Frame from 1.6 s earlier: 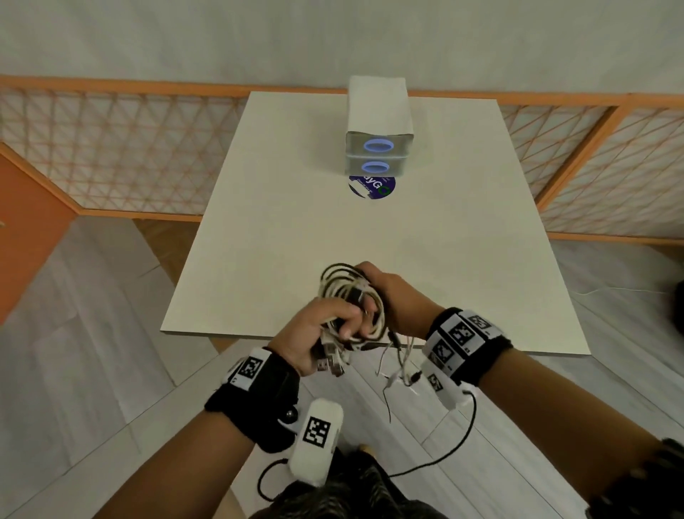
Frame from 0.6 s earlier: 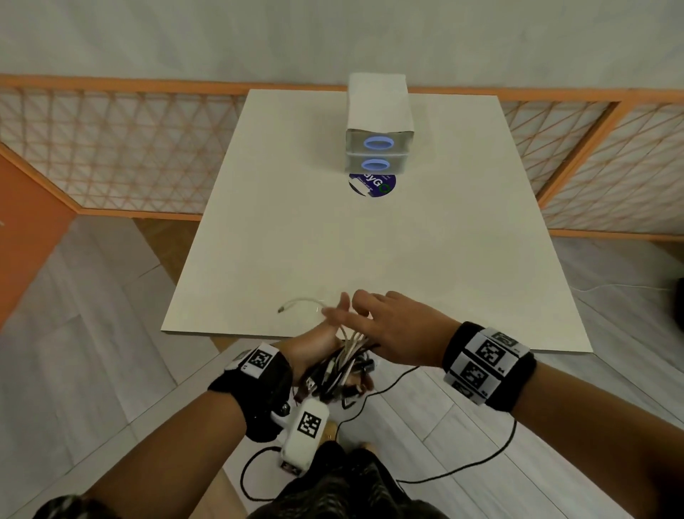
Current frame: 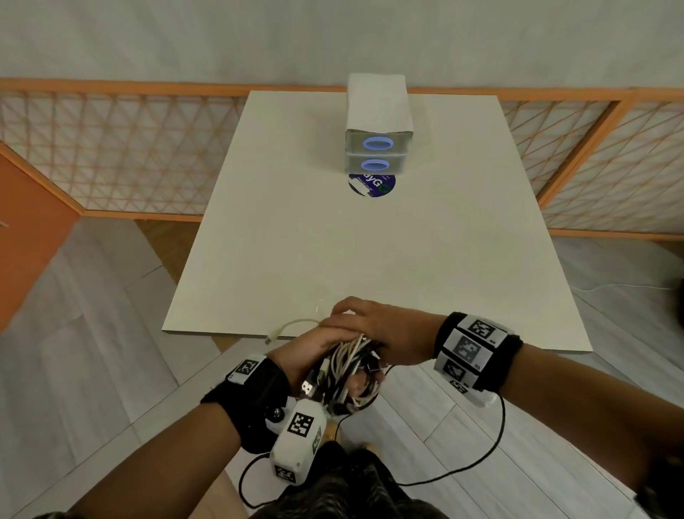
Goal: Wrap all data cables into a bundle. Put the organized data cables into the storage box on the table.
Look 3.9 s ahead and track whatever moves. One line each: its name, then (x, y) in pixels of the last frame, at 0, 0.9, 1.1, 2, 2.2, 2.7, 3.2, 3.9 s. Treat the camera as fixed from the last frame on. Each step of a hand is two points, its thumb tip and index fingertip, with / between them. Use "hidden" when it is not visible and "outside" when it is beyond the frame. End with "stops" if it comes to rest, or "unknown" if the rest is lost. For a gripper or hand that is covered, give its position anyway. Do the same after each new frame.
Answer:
bundle of black and white data cables: (346, 373) (291, 280) (326, 290) (304, 263) (343, 285) (353, 263) (333, 217) (305, 147)
left hand: (367, 332)/(387, 359) (295, 248)/(295, 264) (352, 268)/(347, 304) (327, 241)/(326, 268) (367, 242)/(367, 291) (355, 273)/(359, 272) (334, 199)/(333, 210) (299, 137)/(304, 146)
right hand: (364, 352)/(318, 320) (391, 367)/(357, 341) (385, 327)/(345, 320) (394, 318)/(356, 309) (378, 285)/(360, 286) (346, 229)/(342, 225) (350, 168)/(338, 186) (377, 144)/(368, 144)

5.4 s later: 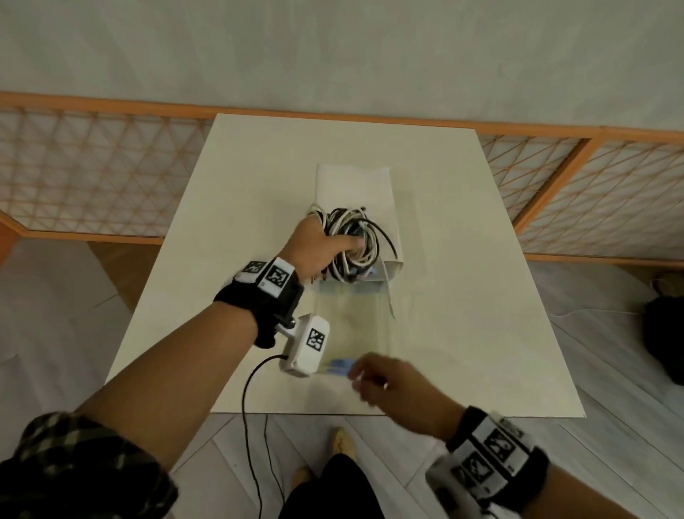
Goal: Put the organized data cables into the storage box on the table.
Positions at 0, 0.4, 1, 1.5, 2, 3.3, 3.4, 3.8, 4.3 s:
bundle of black and white data cables: (348, 244) (329, 335) (355, 323) (394, 239) (357, 314) (349, 318) (347, 323) (338, 317) (354, 305)
white storage box with drawers: (357, 214) (357, 214) (357, 214) (357, 214) (357, 214) (350, 217) (352, 222) (357, 228) (356, 229)
clear drawer with blue handle: (351, 332) (362, 351) (362, 351) (344, 333) (345, 343) (345, 343) (345, 343) (332, 335) (342, 337)
left hand: (362, 242)/(346, 246) (339, 336)/(337, 329) (363, 327)/(369, 292) (366, 352)/(367, 376) (352, 304)/(350, 287) (343, 271)/(361, 231) (345, 278)/(362, 246) (335, 289)/(361, 260) (344, 338)/(353, 286)
right hand: (358, 381)/(349, 373) (380, 268)/(383, 216) (357, 311)/(341, 264) (396, 246)/(399, 249) (354, 318)/(353, 334) (340, 336)/(344, 311) (339, 349)/(349, 333) (339, 314)/(341, 285) (338, 330)/(339, 301)

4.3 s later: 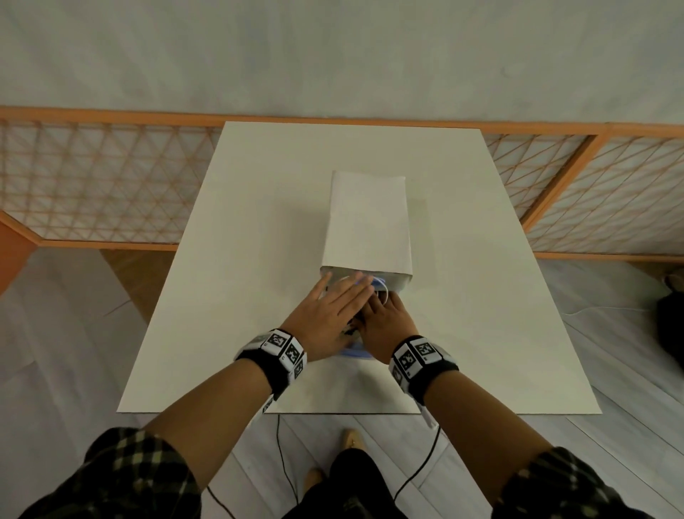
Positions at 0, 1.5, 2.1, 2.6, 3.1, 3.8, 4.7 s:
bundle of black and white data cables: (366, 305) (356, 301) (367, 315) (360, 301) (363, 302) (353, 297) hidden
white storage box with drawers: (368, 230) (387, 235) (380, 233) (374, 228) (376, 230) (368, 231) (364, 230)
clear drawer with blue handle: (357, 335) (359, 331) (363, 331) (366, 309) (362, 311) (357, 307) (363, 294)
left hand: (358, 337)/(364, 286) (348, 342)/(358, 308) (369, 271)/(375, 246) (358, 267)/(370, 249) (358, 270)/(370, 252) (346, 269)/(362, 253) (341, 268)/(358, 249)
right hand: (351, 329)/(351, 301) (374, 369)/(371, 311) (392, 373)/(379, 335) (387, 317)/(381, 300) (370, 329)/(368, 311) (348, 326)/(349, 291) (363, 321)/(356, 296)

